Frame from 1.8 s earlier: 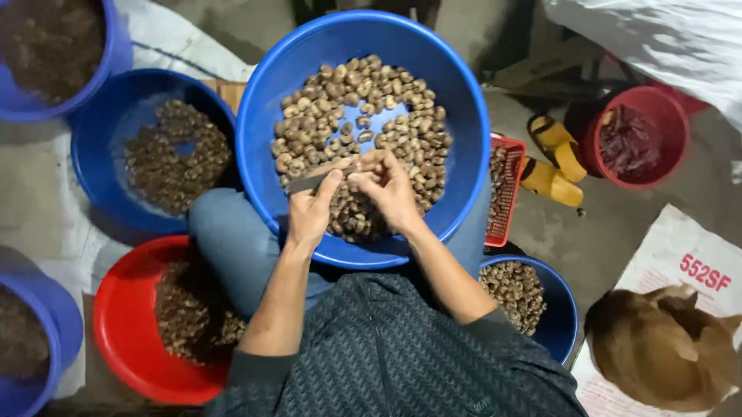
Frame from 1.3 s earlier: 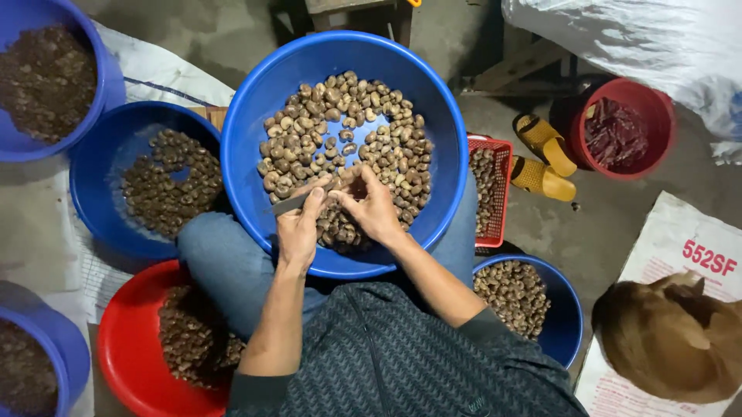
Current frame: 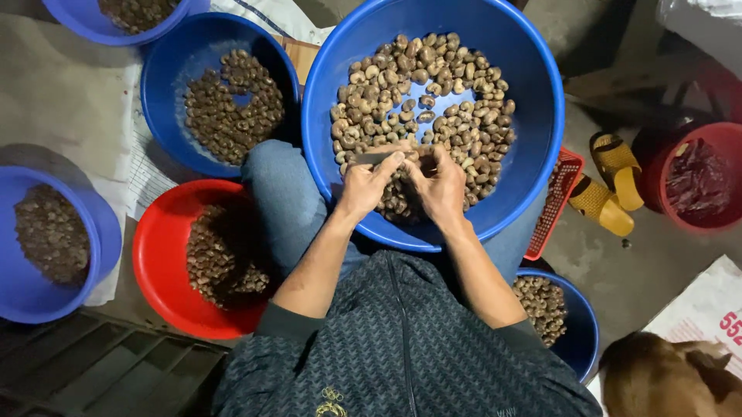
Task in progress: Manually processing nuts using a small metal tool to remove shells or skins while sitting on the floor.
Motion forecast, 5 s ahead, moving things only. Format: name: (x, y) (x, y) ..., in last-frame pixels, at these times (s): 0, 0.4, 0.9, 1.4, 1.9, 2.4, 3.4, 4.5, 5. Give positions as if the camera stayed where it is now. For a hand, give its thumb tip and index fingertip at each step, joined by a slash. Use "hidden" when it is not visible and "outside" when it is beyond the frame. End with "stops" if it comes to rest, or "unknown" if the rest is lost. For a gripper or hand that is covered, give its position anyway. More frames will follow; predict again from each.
small metal knife: (376, 156) (367, 152) (372, 157) (369, 157) (370, 154) (361, 148) (352, 139) (367, 148) (364, 148)
left hand: (402, 153)/(407, 147) (393, 148)/(400, 141) (399, 153)/(407, 144) (400, 153)/(408, 145) (402, 151)/(408, 143) (386, 141)/(394, 136) (376, 132)/(382, 121) (396, 144)/(404, 134) (391, 142)/(398, 134)
right hand: (399, 163)/(417, 156) (400, 162)/(407, 159) (415, 155)/(411, 143) (414, 158)/(415, 135) (410, 160)/(414, 138) (514, 193)/(529, 177) (436, 162)/(427, 137) (406, 155)/(419, 141) (408, 157)/(419, 145)

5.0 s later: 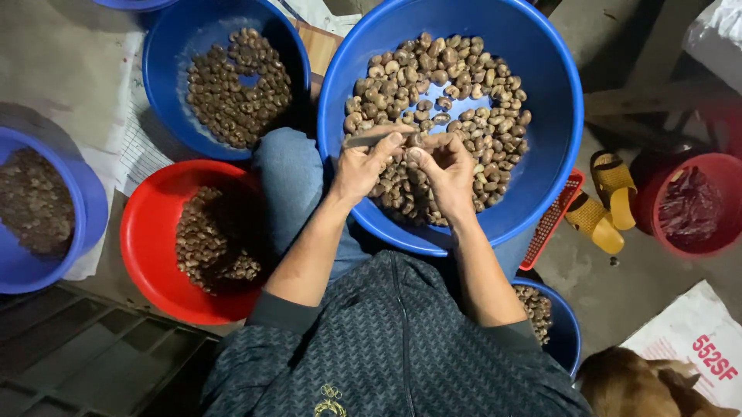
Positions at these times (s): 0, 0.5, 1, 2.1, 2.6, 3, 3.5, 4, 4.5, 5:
small metal knife: (370, 140) (372, 143) (367, 136) (331, 127) (348, 127) (378, 145) stops
left hand: (399, 136)/(406, 129) (398, 141)/(407, 130) (397, 131)/(405, 130) (353, 113)/(362, 103) (372, 117)/(380, 107) (405, 141)/(412, 135) stops
right hand: (414, 153)/(425, 142) (425, 148)/(415, 146) (498, 185)/(502, 173) (401, 152)/(388, 132) (392, 144)/(399, 133) (417, 148)/(419, 130) (412, 154)/(420, 131) (415, 155)/(425, 135) (415, 154)/(424, 135) (422, 146)/(431, 146)

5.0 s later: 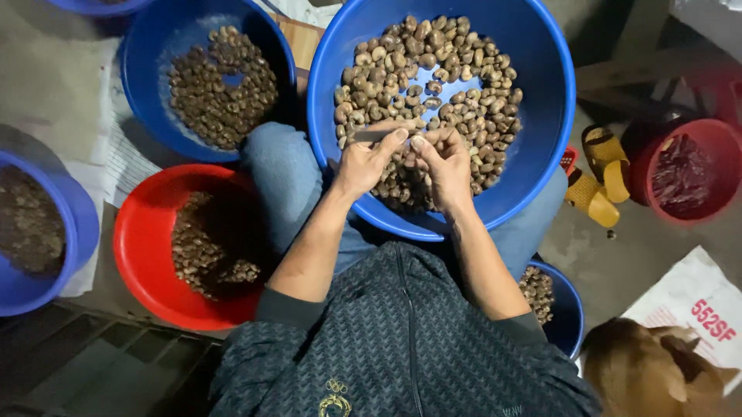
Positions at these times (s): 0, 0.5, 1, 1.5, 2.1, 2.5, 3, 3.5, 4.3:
small metal knife: (376, 136) (375, 137) (360, 134) (361, 134) (364, 131) (372, 136) (381, 148) (377, 144) (375, 143)
left hand: (403, 134)/(407, 128) (405, 133)/(413, 127) (393, 132)/(399, 129) (386, 131)/(390, 125) (389, 128)/(397, 119) (399, 134)/(406, 131) (407, 148)/(417, 145) (405, 147)/(413, 145) (407, 144)/(415, 137)
right hand: (418, 140)/(426, 139) (428, 144)/(434, 149) (535, 176)/(544, 171) (538, 302)/(542, 312) (457, 192)/(447, 166) (423, 183)/(424, 175) (417, 155)/(410, 146) (431, 151)/(428, 143) (429, 156)/(432, 151)

